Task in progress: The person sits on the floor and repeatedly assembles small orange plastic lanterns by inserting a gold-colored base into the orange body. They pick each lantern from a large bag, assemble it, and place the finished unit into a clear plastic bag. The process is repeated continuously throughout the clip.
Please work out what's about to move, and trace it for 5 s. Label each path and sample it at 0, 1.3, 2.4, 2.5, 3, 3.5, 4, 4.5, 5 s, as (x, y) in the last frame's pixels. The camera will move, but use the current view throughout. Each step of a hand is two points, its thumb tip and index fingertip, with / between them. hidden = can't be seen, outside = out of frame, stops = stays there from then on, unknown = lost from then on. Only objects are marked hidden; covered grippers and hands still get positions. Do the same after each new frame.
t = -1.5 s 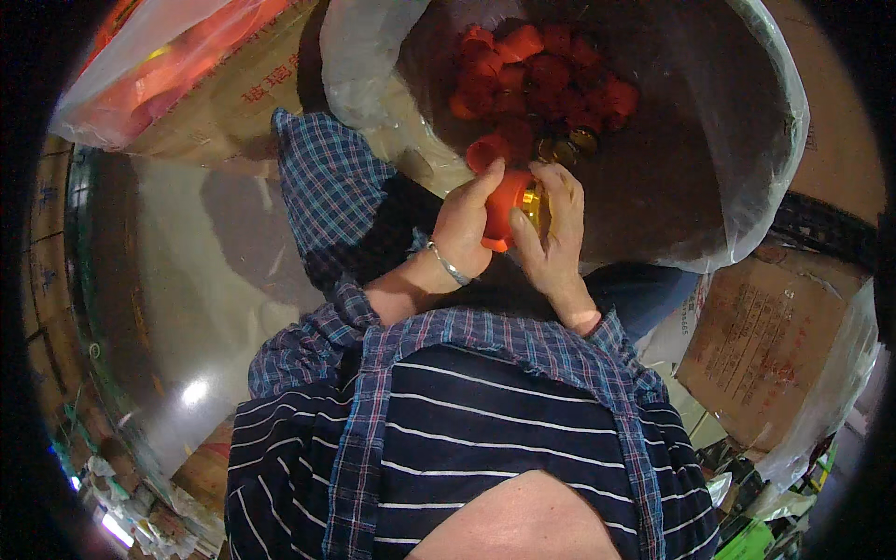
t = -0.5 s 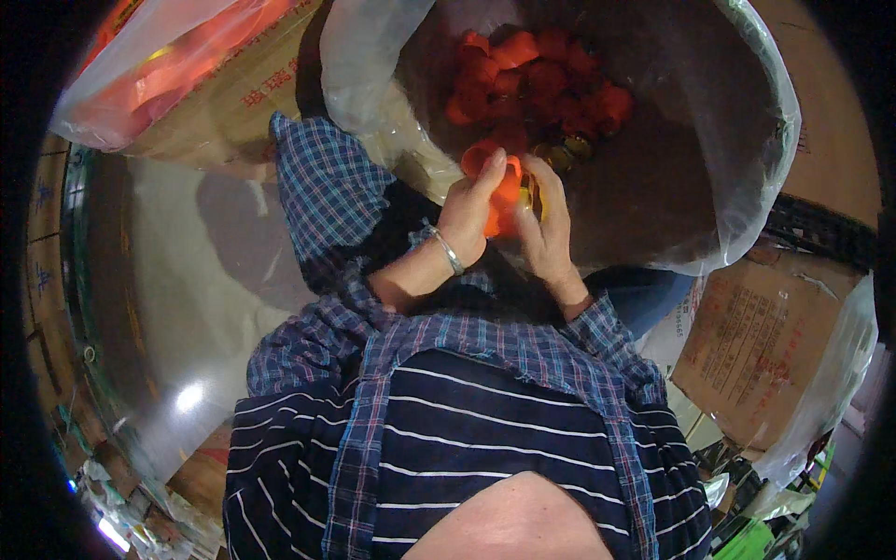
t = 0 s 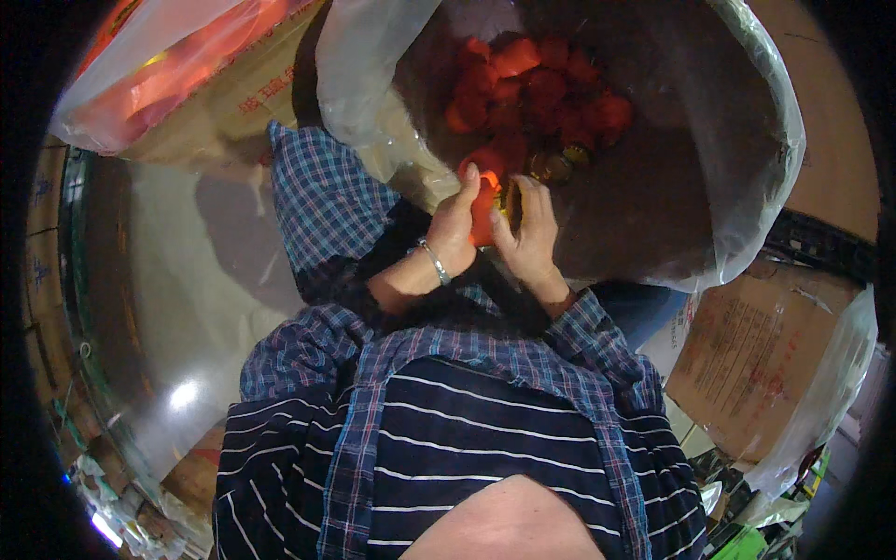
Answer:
orange plastic lantern body: (484, 209) (467, 127) stops
gold lantern base: (508, 204) (471, 143) stops
orange plastic lantern body: hidden (498, 199) (485, 190) (487, 196) (495, 209) (506, 214) (503, 205) (510, 216) (526, 220)
gold lantern base: hidden hidden (513, 190) (517, 188) (522, 208) (537, 213) (546, 202) (537, 231) (553, 240)
left hand: (468, 167)/(490, 177) (505, 202)/(490, 186) (476, 160)/(490, 157) (484, 162)/(497, 156) (488, 183)/(502, 172) (514, 212)/(519, 186) (489, 176)/(511, 178) (528, 241)/(514, 200) (540, 274)/(526, 207)
right hand: (494, 208)/(517, 177) (507, 157)/(488, 156) (529, 174)/(525, 164) (527, 174)/(532, 152) (507, 217)/(527, 167) (544, 186)/(534, 166) (532, 192)/(534, 171) (551, 182)/(525, 184) (571, 182)/(542, 184)

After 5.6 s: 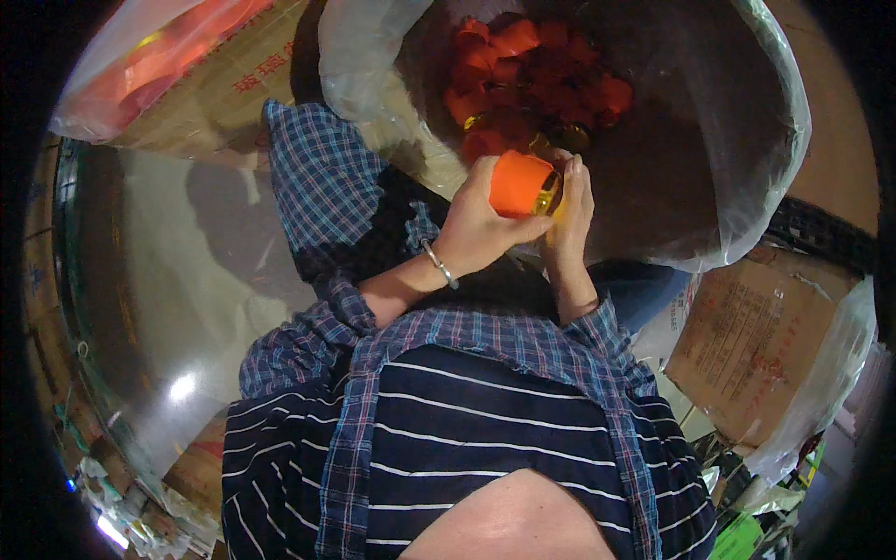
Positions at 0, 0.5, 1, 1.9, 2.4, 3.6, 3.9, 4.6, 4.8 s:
orange plastic lantern body: (519, 186) (490, 188) (479, 190) (454, 146) (476, 149) stops
gold lantern base: (552, 195) (514, 198) (504, 189) hidden hidden hidden hidden hidden hidden
orange plastic lantern body: hidden hidden hidden hidden (566, 98) (492, 211) (497, 231) (494, 180) (492, 182)
gold lantern base: hidden hidden hidden hidden hidden (537, 152) (534, 174) (514, 184) (512, 186)
gold lantern base: hidden hidden hidden hidden hidden (520, 153) (501, 157) (465, 141) (456, 145)
left hand: (546, 221)/(515, 161) (489, 155)/(504, 153) (468, 150)/(487, 152) (461, 139)/(446, 126) (477, 147)/(466, 137) (498, 149)/(506, 152) (496, 156)/(509, 157) (460, 151)/(472, 149) (457, 153)/(469, 151)
right hand: (573, 160)/(551, 151) (489, 212)/(523, 161) (481, 198)/(512, 159) (566, 122)/(574, 116) (551, 127)/(559, 120) (554, 147)/(541, 144) (554, 165)/(546, 160) (516, 183)/(530, 146) (496, 193)/(523, 146)

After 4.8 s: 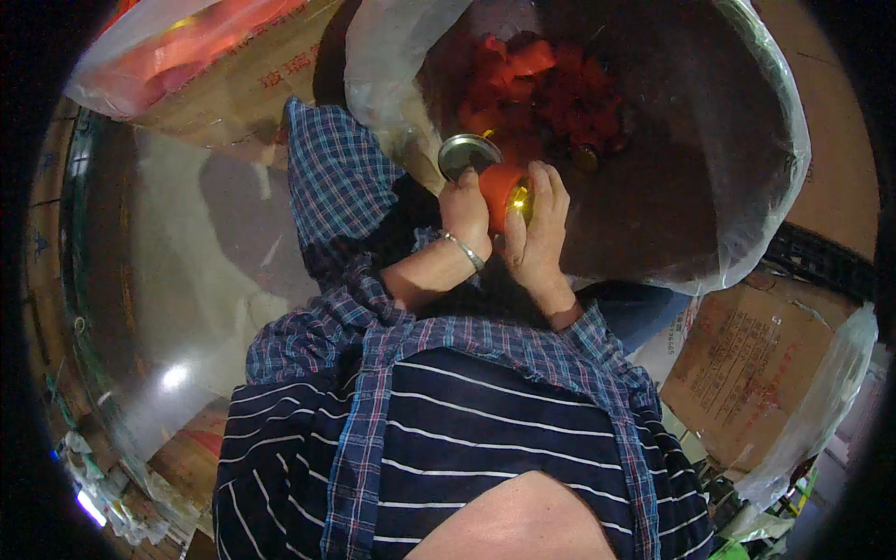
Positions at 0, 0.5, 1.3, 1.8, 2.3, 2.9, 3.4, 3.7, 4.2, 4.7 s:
orange plastic lantern body: (501, 196) (513, 194) (542, 201) (527, 196) (520, 203) (506, 206) (497, 199) (500, 191) (563, 154) (563, 154)
gold lantern base: (521, 200) (539, 198) hidden hidden (554, 202) (532, 210) (520, 197) (521, 200) (512, 196) (512, 196)
gold lantern base: (469, 158) (474, 151) (470, 254) (490, 270) (490, 262) (474, 251) (476, 242) (468, 230) hidden hidden
left hand: (469, 166)/(481, 165) (467, 158)/(487, 160) (505, 219)/(512, 237) (526, 202)/(525, 209) (518, 182)/(531, 194) (490, 173)/(520, 197) (479, 168)/(504, 195) (485, 164)/(514, 190) (498, 209)/(500, 208) (512, 234)/(514, 219)
right hand: (505, 206)/(533, 163) (506, 196)/(539, 164) (581, 183)/(553, 178) (570, 183)/(542, 176) (539, 195)/(549, 175) (510, 206)/(544, 179) (499, 192)/(523, 173) (502, 204)/(529, 168) (568, 108)/(573, 113) (571, 103)/(578, 98)

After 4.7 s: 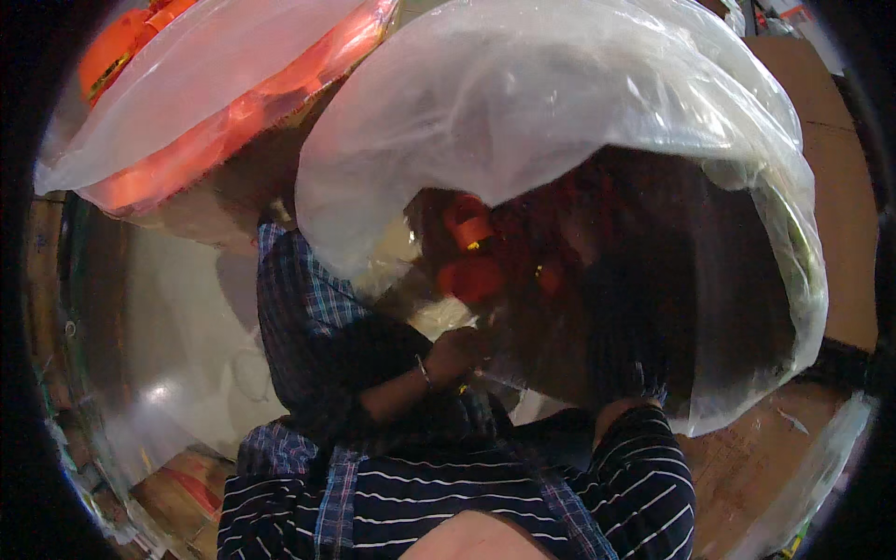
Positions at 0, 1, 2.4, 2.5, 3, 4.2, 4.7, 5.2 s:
gold lantern base: hidden (434, 406) (437, 402) (439, 404) (445, 405) (445, 376) (440, 371) (449, 371)
orange plastic lantern body: hidden (479, 403) (480, 384) (480, 385) (479, 377) (474, 348) (464, 352) (470, 341)
gold lantern base: hidden hidden (515, 363) (517, 363) (502, 379) (501, 347) (490, 345) (502, 331)
left hand: (487, 356)/(490, 341) (485, 403)/(508, 338) (463, 326)/(497, 337) (462, 325)/(496, 333) (475, 329)/(494, 335) (477, 299)/(497, 318) (462, 301)/(487, 325) (464, 293)/(487, 319)
right hand: (566, 202)/(573, 196) (473, 421)/(482, 403) (518, 362)/(524, 328) (513, 363)/(524, 328) (487, 374)/(510, 334) (498, 338)/(516, 304) (474, 347)/(501, 310) (486, 329)/(515, 301)

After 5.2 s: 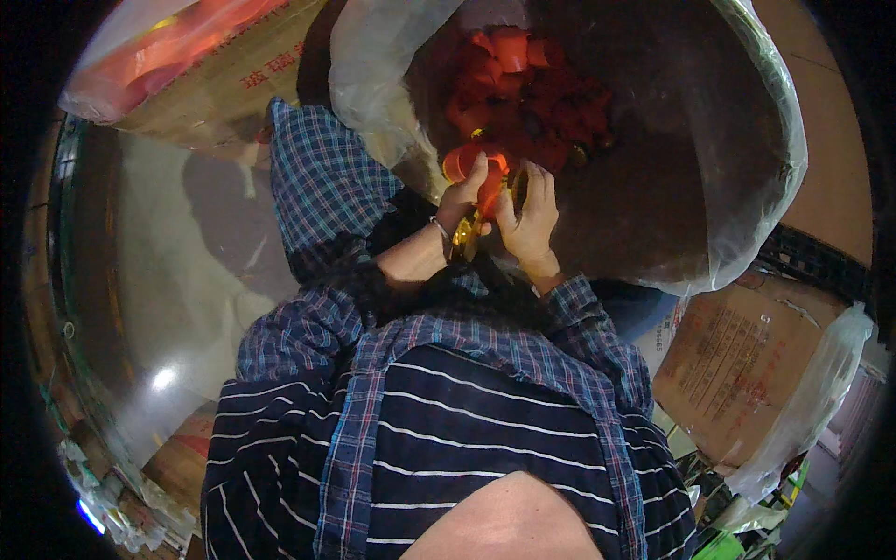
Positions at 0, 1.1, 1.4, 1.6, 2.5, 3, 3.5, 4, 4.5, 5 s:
gold lantern base: (466, 238) (472, 249) (481, 261) (483, 263) (478, 208) (527, 193) (537, 210) (534, 193) (531, 181) (518, 183)
orange plastic lantern body: (491, 186) (517, 183) (530, 181) (530, 181) (530, 181) hidden hidden hidden hidden hidden
gold lantern base: (517, 190) (518, 170) hidden hidden hidden hidden hidden hidden hidden hidden
orange plastic lantern body: hidden hidden hidden hidden (486, 143) (486, 179) (493, 195) (506, 190) (494, 180) (476, 184)
left hand: (478, 155)/(500, 183) (488, 202)/(489, 202) (497, 219)/(501, 226) (501, 219)/(503, 228) (459, 119)/(473, 124) (469, 159)/(488, 161) (490, 173)/(509, 178) (531, 231)/(521, 194) (502, 175)/(499, 163) (485, 177)/(486, 171)
right hand: (502, 189)/(526, 162) (520, 166)/(520, 166) (536, 72)/(543, 70) (540, 69)/(548, 66) (481, 232)/(497, 197) (509, 207)/(543, 189) (503, 219)/(551, 160) (555, 175)/(524, 158) (531, 175)/(523, 152) (511, 172)/(505, 159)

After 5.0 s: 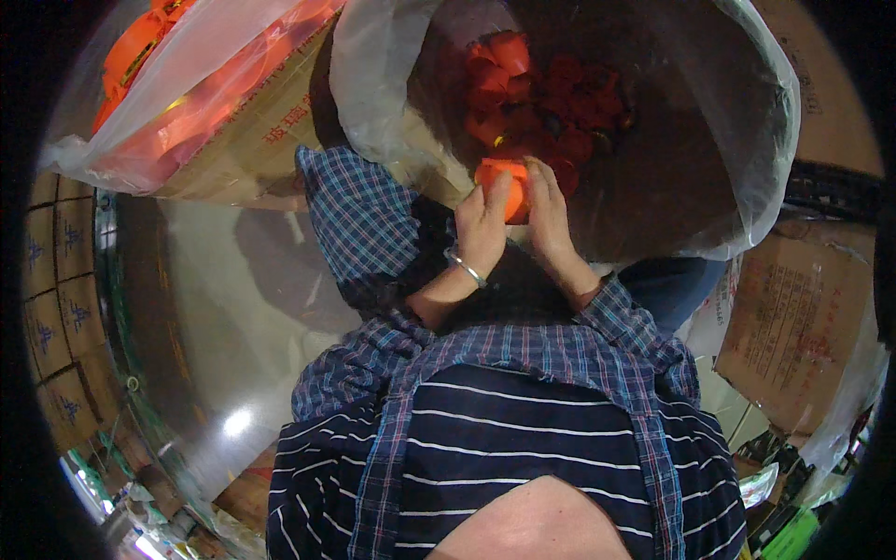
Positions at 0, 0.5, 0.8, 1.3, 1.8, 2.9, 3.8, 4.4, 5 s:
gold lantern base: (536, 180) (526, 184) (544, 186) (541, 176) (535, 177) (509, 136) hidden hidden hidden
orange plastic lantern body: (505, 190) (503, 194) (509, 196) (506, 184) (503, 192) (499, 125) hidden hidden hidden
orange plastic lantern body: hidden hidden hidden hidden hidden hidden (528, 151) (544, 194) (548, 218)
gold lantern base: hidden hidden hidden hidden hidden hidden (523, 149) (547, 193) (614, 207)
left hand: (505, 180)/(507, 175) (482, 163)/(506, 169) (492, 167)/(509, 172) (485, 153)/(508, 158) (476, 163)/(501, 167) (484, 189)/(493, 193) (503, 158)/(508, 151) (518, 180)/(519, 167) (523, 203)/(534, 182)
right hand: (530, 171)/(523, 160) (517, 182)/(521, 157) (527, 181)/(529, 163) (523, 172)/(531, 154) (516, 171)/(527, 158) (561, 97)/(569, 93) (531, 209)/(527, 184) (535, 235)/(537, 219) (640, 206)/(630, 172)

